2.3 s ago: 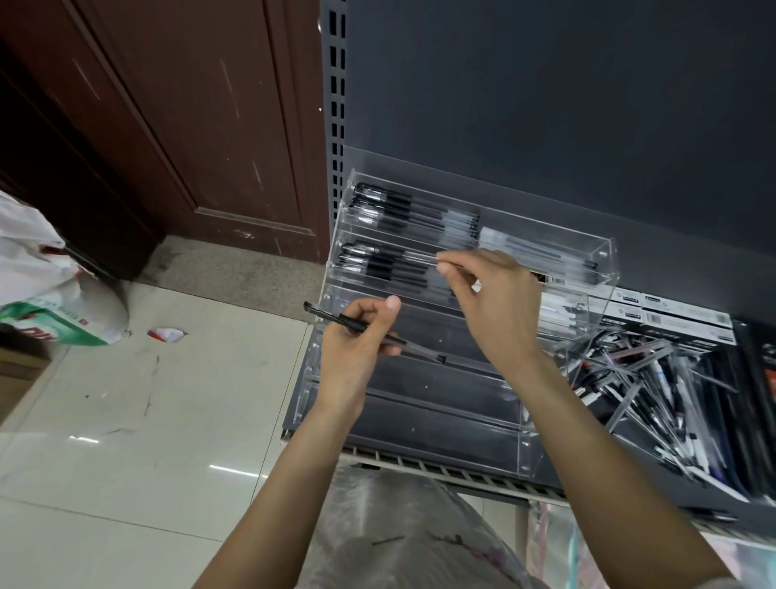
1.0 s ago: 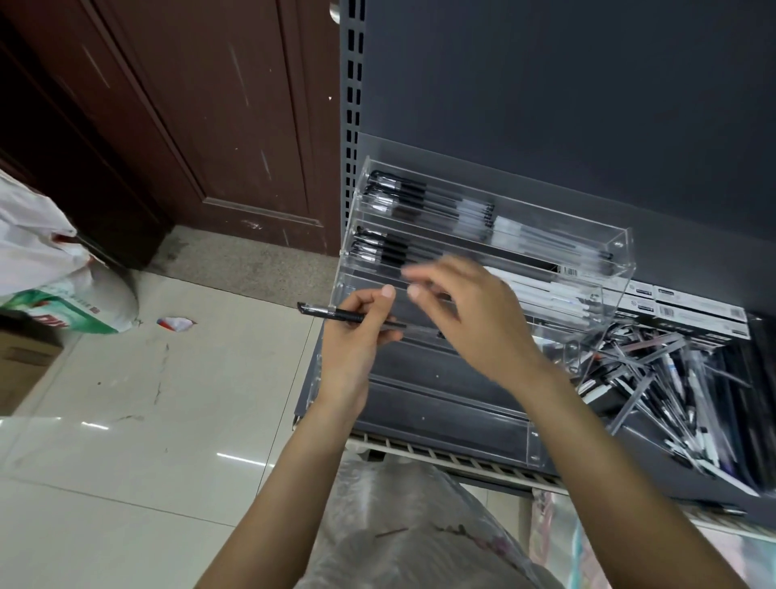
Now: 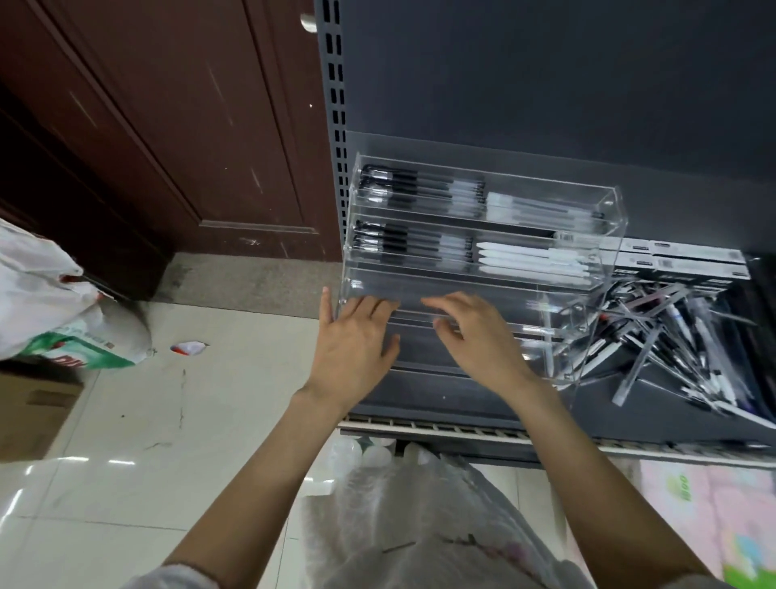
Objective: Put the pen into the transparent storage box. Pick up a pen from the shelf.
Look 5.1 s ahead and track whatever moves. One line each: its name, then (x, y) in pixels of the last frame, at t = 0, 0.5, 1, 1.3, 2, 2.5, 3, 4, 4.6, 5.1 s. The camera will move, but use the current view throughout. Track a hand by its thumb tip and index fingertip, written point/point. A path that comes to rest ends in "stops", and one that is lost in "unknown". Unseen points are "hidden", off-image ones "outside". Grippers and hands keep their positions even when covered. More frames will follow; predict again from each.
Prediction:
bunch of black gel pens: hidden hidden hidden hidden (687, 390) (697, 388) (728, 389) (760, 276) (720, 281) (717, 287)
left hand: (389, 341)/(390, 307) (591, 377)/(608, 369) (681, 413)/(666, 361) (717, 445)/(714, 377) (669, 401)/(684, 364) (651, 406)/(678, 379) (655, 394)/(677, 368) outside (732, 268)/(734, 257) (722, 262)/(724, 249)
right hand: (437, 315)/(423, 297) (622, 398)/(597, 370) (751, 456)/(738, 435) (724, 440)/(716, 422) (700, 437)/(719, 401) (704, 438)/(722, 390) outside outside (747, 293)/(769, 280) outside/(767, 312)

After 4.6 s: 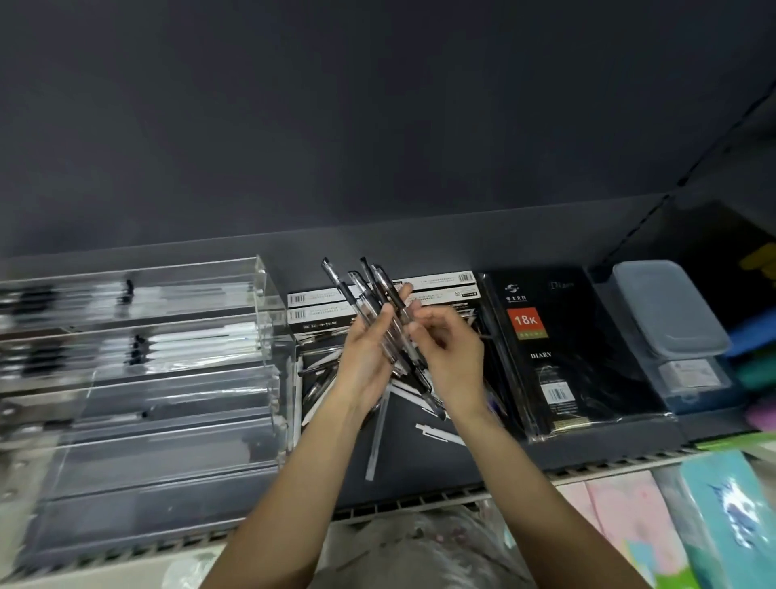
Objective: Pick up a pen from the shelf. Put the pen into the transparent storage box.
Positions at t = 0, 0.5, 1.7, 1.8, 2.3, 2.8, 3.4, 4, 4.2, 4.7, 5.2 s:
bunch of black gel pens: (383, 321) (378, 329) (403, 376) (421, 380) (420, 392) (406, 381) (381, 370) (174, 466) (67, 480) outside outside
black gel pen: hidden hidden hidden hidden hidden hidden hidden hidden hidden (75, 409) (8, 421)
left hand: (390, 306)/(403, 292) (377, 303)/(381, 289) (410, 366)/(422, 355) (426, 375)/(442, 359) (433, 392)/(449, 380) (427, 366)/(435, 354) (409, 370)/(423, 364) (209, 449)/(240, 455) (109, 463)/(137, 479) outside/(1, 475) outside
right hand: (410, 326)/(412, 313) (435, 348)/(429, 342) (462, 361)/(453, 357) (452, 343)/(445, 339) (423, 336)/(425, 321) (446, 323)/(449, 303) (429, 389)/(427, 378) (234, 449)/(229, 474) (136, 458)/(126, 480) (116, 403)/(102, 393) (28, 428)/(34, 412)

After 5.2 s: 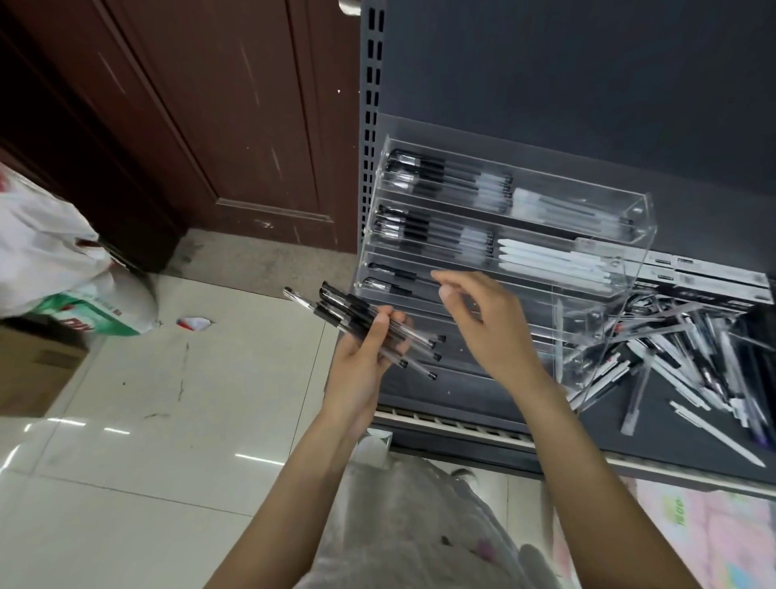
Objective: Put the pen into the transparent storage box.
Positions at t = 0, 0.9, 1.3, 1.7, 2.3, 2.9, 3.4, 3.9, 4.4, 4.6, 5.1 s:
bunch of black gel pens: (370, 328) (369, 327) (374, 323) (375, 330) (372, 338) (371, 335) (374, 339) (365, 344) (370, 331) (372, 330) (378, 340)
black gel pen: hidden hidden (392, 313) (425, 284) (416, 283) hidden hidden hidden hidden hidden hidden
black gel pen: hidden hidden hidden hidden hidden (388, 332) (440, 280) (418, 275) hidden hidden hidden
black gel pen: hidden hidden hidden hidden hidden hidden (394, 342) (387, 348) (389, 335) (425, 291) (418, 283)
left hand: (382, 314)/(401, 310) (387, 315)/(395, 297) (392, 312)/(400, 289) (393, 312)/(399, 295) (390, 322)/(400, 308) (389, 315)/(401, 296) (391, 318)/(408, 311) (381, 322)/(400, 320) (387, 309)/(407, 303) (389, 309)/(423, 312) (413, 323)/(414, 336)
right hand: (441, 288)/(430, 275) (458, 285)/(454, 290) (431, 316)/(428, 306) (482, 295)/(478, 290) (451, 296)/(424, 284) (430, 293)/(420, 288) (486, 294)/(484, 291) (475, 309)/(470, 297) (424, 346)/(425, 339) (476, 310)/(473, 304) (459, 288)/(465, 292)

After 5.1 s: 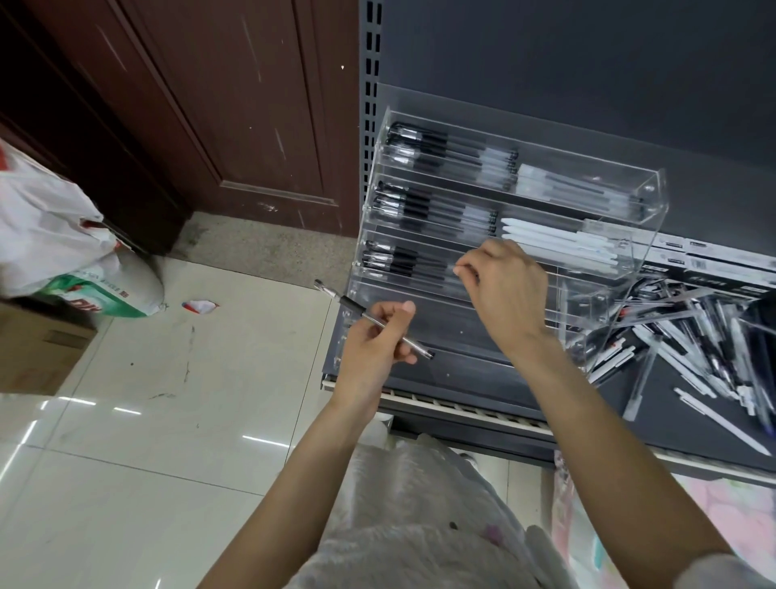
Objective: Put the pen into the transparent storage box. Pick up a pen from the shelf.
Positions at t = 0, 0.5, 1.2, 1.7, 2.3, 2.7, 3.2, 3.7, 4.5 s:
black gel pen: (375, 319) (373, 320) (433, 275) (423, 268) hidden hidden hidden hidden hidden
bunch of mostly white pens: hidden hidden hidden hidden hidden (622, 356) (627, 359) (659, 370) (721, 376)
frosted translucent pen: (640, 383) (640, 383) (640, 383) (640, 383) (640, 383) (640, 383) (640, 383) (662, 376) (708, 363)
left hand: (411, 302)/(412, 316) (408, 299)/(412, 314) (393, 285)/(393, 266) (404, 290)/(401, 269) (657, 397)/(658, 356) (638, 394)/(604, 349) (617, 373)/(604, 338) (634, 387)/(629, 359) (740, 371)/(751, 364)
right hand: (460, 269)/(466, 273) (450, 265)/(457, 261) (490, 283)/(487, 278) (483, 279)/(474, 277) (721, 457)/(725, 429) (708, 432)/(706, 408) (660, 416)/(654, 391) (662, 397)/(673, 389) (761, 340)/(750, 325)

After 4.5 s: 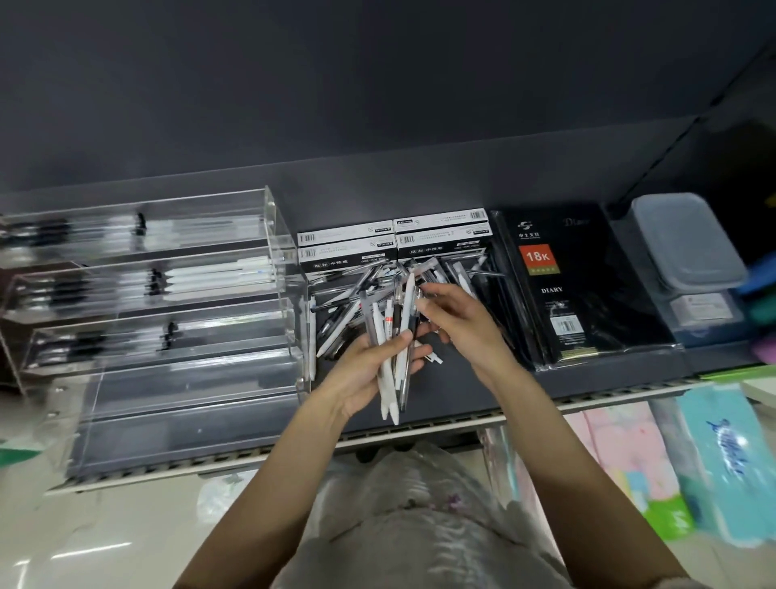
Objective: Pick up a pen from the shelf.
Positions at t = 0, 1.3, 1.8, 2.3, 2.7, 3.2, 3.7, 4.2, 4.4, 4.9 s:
bunch of mostly white pens: (393, 346) (382, 365) (387, 356) (383, 359) (384, 324) (372, 336) (406, 364) (407, 374) (414, 372) (400, 313)
frosted translucent pen: (373, 340) (364, 358) (369, 367) (368, 367) (374, 342) (356, 340) (388, 371) (394, 377) (398, 376) (395, 358)
left hand: (411, 335)/(422, 325) (405, 362)/(414, 347) (409, 369)/(421, 362) (403, 363)/(418, 351) (379, 303)/(413, 311) (386, 324)/(403, 321) (418, 355)/(438, 351) (427, 357)/(442, 363) (426, 357)/(447, 354) (403, 323)/(413, 297)
right hand: (417, 301)/(418, 288) (383, 327)/(370, 299) (382, 297)/(384, 284) (441, 238)/(453, 230) (419, 342)/(420, 345) (385, 385)/(390, 375) (410, 319)/(430, 332) (405, 332)/(411, 325) (400, 334)/(408, 327) (404, 297)/(411, 295)

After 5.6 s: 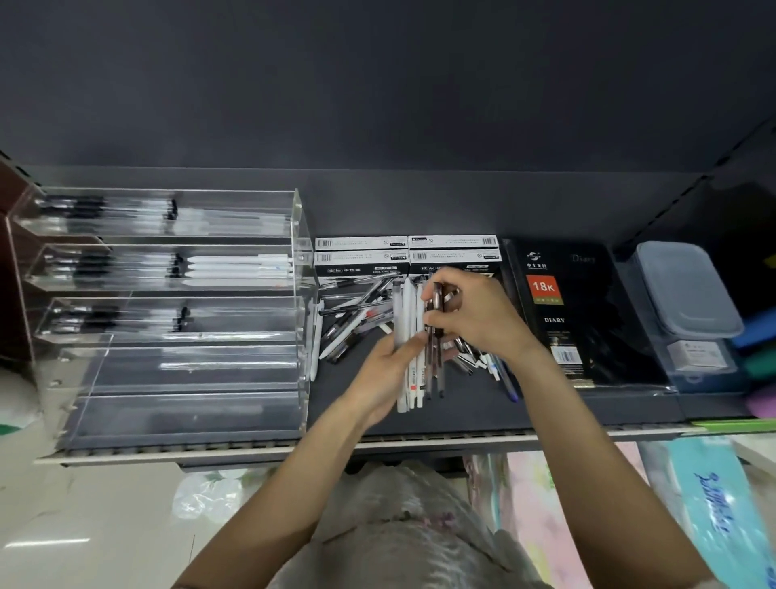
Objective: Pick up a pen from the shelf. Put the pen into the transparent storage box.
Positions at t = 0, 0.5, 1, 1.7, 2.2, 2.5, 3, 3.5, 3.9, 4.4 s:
bunch of mostly white pens: (416, 342) (381, 322) (377, 316) (396, 315) (431, 345) (406, 333) (269, 364) (170, 353) (88, 313) (99, 296)
frosted translucent pen: (399, 342) (367, 334) (375, 335) (491, 369) (455, 342) (423, 320) (278, 336) (172, 325) (199, 203) (246, 214)
left hand: (426, 334)/(441, 329) (397, 308)/(405, 296) (392, 300)/(403, 287) (404, 312)/(413, 295) (447, 343)/(459, 328) (426, 329)/(437, 315) (287, 343)/(295, 322) (186, 341)/(207, 322) (107, 301)/(119, 282) (118, 282)/(124, 262)
right hand: (427, 316)/(425, 299) (440, 302)/(458, 300) (421, 385)/(426, 376) (528, 313)/(510, 312) (450, 272)/(450, 273) (440, 266)/(436, 254) (330, 365)/(330, 360) (213, 349)/(218, 336) (243, 219)/(248, 219) (289, 205)/(281, 206)

